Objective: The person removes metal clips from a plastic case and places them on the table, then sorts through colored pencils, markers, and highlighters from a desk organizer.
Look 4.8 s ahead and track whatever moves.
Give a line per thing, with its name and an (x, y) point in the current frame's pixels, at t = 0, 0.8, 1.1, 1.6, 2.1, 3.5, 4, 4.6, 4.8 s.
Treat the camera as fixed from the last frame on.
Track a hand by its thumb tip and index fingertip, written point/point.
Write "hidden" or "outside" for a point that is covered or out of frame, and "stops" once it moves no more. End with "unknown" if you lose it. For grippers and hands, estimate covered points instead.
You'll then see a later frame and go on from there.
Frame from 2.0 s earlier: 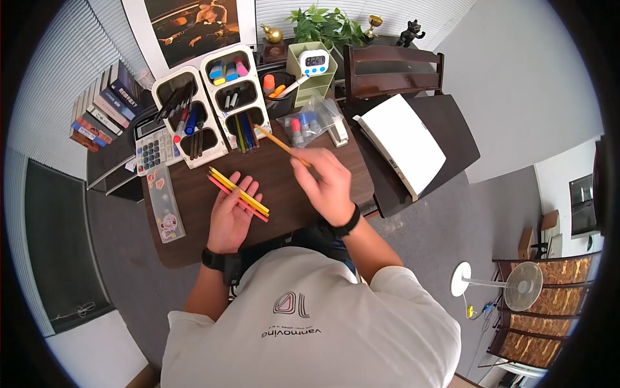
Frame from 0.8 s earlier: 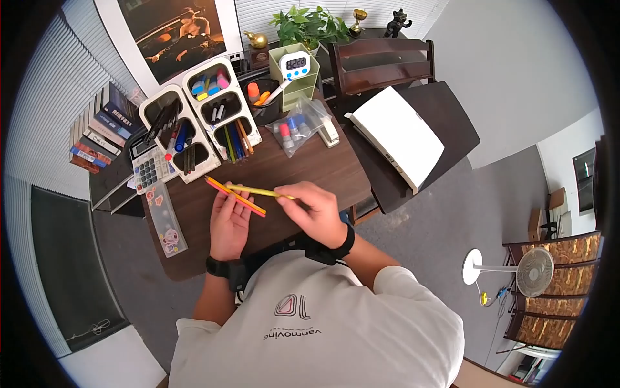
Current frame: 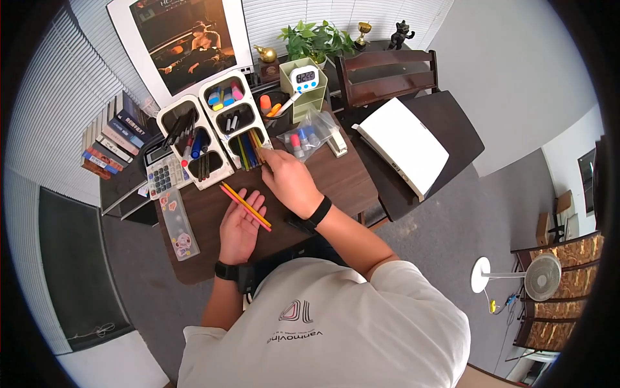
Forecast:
bunch of colored pencils: (246, 207) (248, 198) (250, 149) (250, 149) (250, 149) (252, 151) (287, 181) (275, 195) (281, 201)
orange-yellow colored pencil: (247, 205) (248, 198) (267, 189) (256, 155) (239, 153) hidden hidden hidden hidden
pink colored pencil: (245, 209) (244, 200) (240, 203) (237, 205) (232, 206) hidden hidden hidden hidden
left hand: (240, 203)/(244, 190) (246, 202)/(246, 188) (235, 201)/(236, 187) (233, 202)/(235, 188) (224, 202)/(233, 198) (249, 142)/(259, 152) (288, 211)/(281, 199) (286, 207)/(278, 178) (288, 207)/(287, 191)
right hand: (266, 168)/(262, 151) (279, 213)/(284, 207) (286, 200)/(287, 191) (264, 166)/(266, 156) (244, 189)/(241, 172) (293, 178)/(292, 168) (269, 182)/(268, 174) (261, 204)/(261, 188) (269, 210)/(265, 192)

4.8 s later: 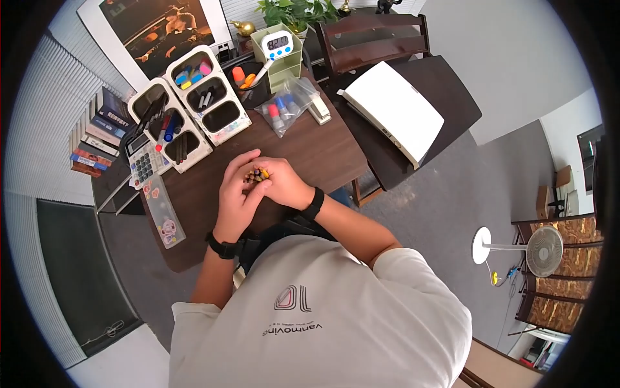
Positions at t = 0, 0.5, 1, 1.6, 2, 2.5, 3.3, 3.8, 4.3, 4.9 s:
bunch of colored pencils: (256, 177) (238, 178) (235, 184) (233, 186) (228, 189) (229, 190) (229, 193) (229, 194) (228, 190) (229, 189)
orange-yellow colored pencil: hidden (241, 177) (242, 177) (220, 124) (217, 124) (217, 129) stops
pink colored pencil: hidden hidden hidden (237, 178) (228, 179) (227, 179) (225, 121) (220, 126) stops
dark green colored pencil: hidden hidden hidden hidden hidden hidden hidden hidden (230, 181) (249, 130)
left hand: (266, 182)/(264, 165) (225, 170)/(237, 166) (227, 172)/(234, 167) (225, 183)/(237, 161) (215, 183)/(230, 168) (225, 179)/(231, 172) (222, 189)/(233, 167) (221, 189)/(232, 167) (226, 180)/(230, 170) (220, 186)/(232, 165)
right hand: (247, 187)/(241, 169) (255, 197)/(253, 178) (262, 192)/(260, 182) (231, 140)/(229, 132) (218, 146)/(219, 138) (255, 195)/(263, 190) (235, 143)/(232, 131) (231, 146)/(227, 138) (255, 193)/(259, 187) (278, 155)/(284, 148)

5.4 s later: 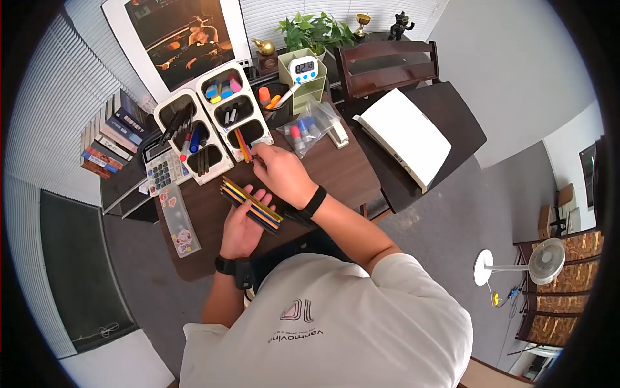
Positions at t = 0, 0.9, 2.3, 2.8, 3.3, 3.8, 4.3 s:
yellow colored pencil: hidden (254, 196) (254, 197) (255, 197) (252, 197) (286, 168) (255, 139)
reddish-brown colored pencil: (253, 199) (275, 163) (249, 144) (249, 144) (249, 144) hidden hidden
light green colored pencil: (254, 200) (257, 194) (280, 161) (256, 141) (253, 142) (253, 142) hidden
right hand: (257, 162)/(257, 154) (301, 172)/(301, 161) (303, 173)/(305, 163) (264, 158)/(258, 141) (277, 201)/(279, 195) (309, 176)/(310, 166) (267, 161)/(260, 145)

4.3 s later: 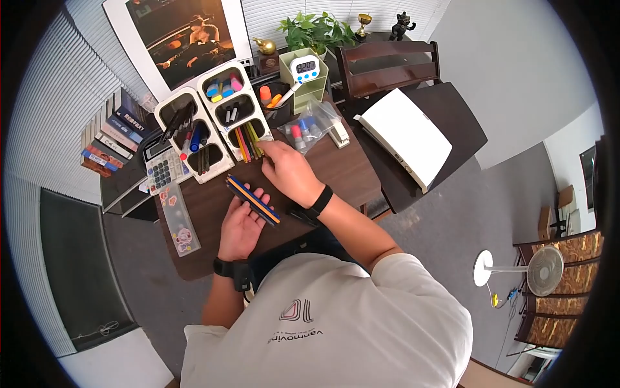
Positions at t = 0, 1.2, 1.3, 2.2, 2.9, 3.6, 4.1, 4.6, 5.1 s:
bunch of colored pencils: (253, 200) (241, 207) (246, 204) (253, 205) (244, 201) (252, 195) (251, 139) stops
tan colored pencil: (253, 201) (242, 207) (247, 202) (252, 196) (261, 136) stops
blue colored pencil: (254, 195) (264, 138) (262, 140) hidden hidden hidden hidden hidden hidden
black colored pencil: hidden hidden hidden hidden (246, 200) (252, 195) (293, 173) (236, 140) hidden
navy colored pencil: hidden hidden hidden (252, 208) (246, 203) (250, 196) (241, 198) (237, 200) (247, 201)
left hand: (246, 202)/(248, 185) (229, 198)/(243, 187) (229, 196)/(244, 184) (247, 199)/(247, 184) (245, 208)/(246, 185) (253, 200)/(253, 186) (235, 195)/(241, 183) (230, 197)/(244, 182) (237, 198)/(249, 188)
right hand: (267, 160)/(260, 144) (274, 157)/(270, 141) (271, 158)/(264, 140) (278, 210)/(280, 204) (270, 157)/(264, 139) (279, 219)/(279, 208) (296, 178)/(297, 169) (239, 162)/(238, 151) (266, 231)/(259, 217)

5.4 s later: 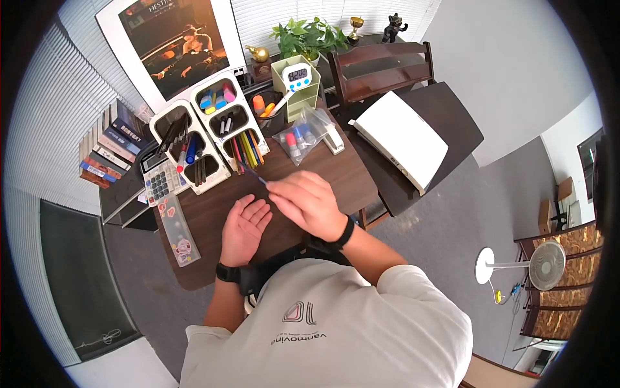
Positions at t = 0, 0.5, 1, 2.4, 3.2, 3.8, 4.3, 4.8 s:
bunch of colored pencils: (247, 149) (247, 149) (249, 174) (284, 187) (251, 191) (251, 191) (252, 200) (252, 198)
tan colored pencil: (257, 146) (257, 146) (260, 165) hidden hidden hidden hidden hidden
yellow colored pencil: hidden hidden hidden hidden (263, 186) (261, 181) (264, 189) (237, 153)
left hand: (234, 203)/(253, 197) (222, 175)/(260, 173) (271, 182)/(273, 196) (278, 196)/(277, 178) (254, 174)/(267, 180) (249, 178)/(257, 173) (248, 183)/(257, 180) (250, 190)/(261, 179)
right hand: (274, 201)/(273, 187) (278, 187)/(275, 177) (310, 197)/(307, 192) (280, 196)/(287, 188) (273, 206)/(274, 189) (275, 203)/(275, 191) (280, 206)/(275, 195) (243, 169)/(242, 161)

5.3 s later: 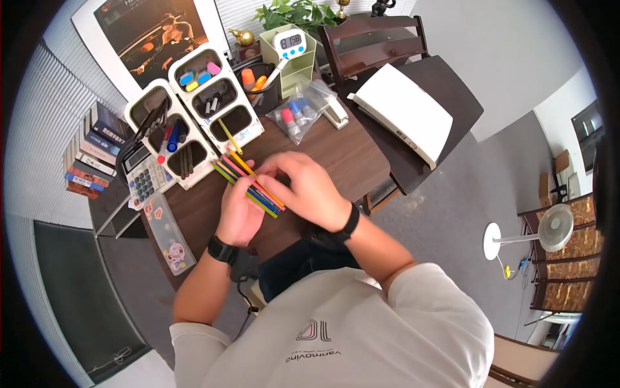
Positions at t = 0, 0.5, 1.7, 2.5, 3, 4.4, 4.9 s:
bunch of colored pencils: (249, 184) (250, 186) (234, 179) (235, 177) (231, 178) (238, 187) (237, 184)
orange-yellow colored pencil: (246, 169) (263, 171) (231, 133) (234, 126) (231, 132) stops
pink colored pencil: (252, 182) (252, 184) (235, 179) (237, 178) (233, 177) (237, 183) (237, 181)
light green colored pencil: (245, 191) (244, 191) (229, 186) (230, 185) (228, 186) (237, 192) (233, 190)
dark brown colored pencil: hidden hidden hidden hidden hidden (244, 179) (266, 141)
left hand: (251, 174)/(254, 162) (248, 171)/(252, 159) (235, 166)/(233, 144) (239, 166)/(237, 143) (235, 166)/(232, 145) (237, 173)/(240, 159) (230, 168)/(231, 150)
right hand: (262, 183)/(266, 166) (292, 188)/(292, 181) (246, 157)/(239, 143) (243, 156)/(238, 139) (241, 160)/(231, 144) (274, 200)/(279, 191) (278, 160)/(276, 142)

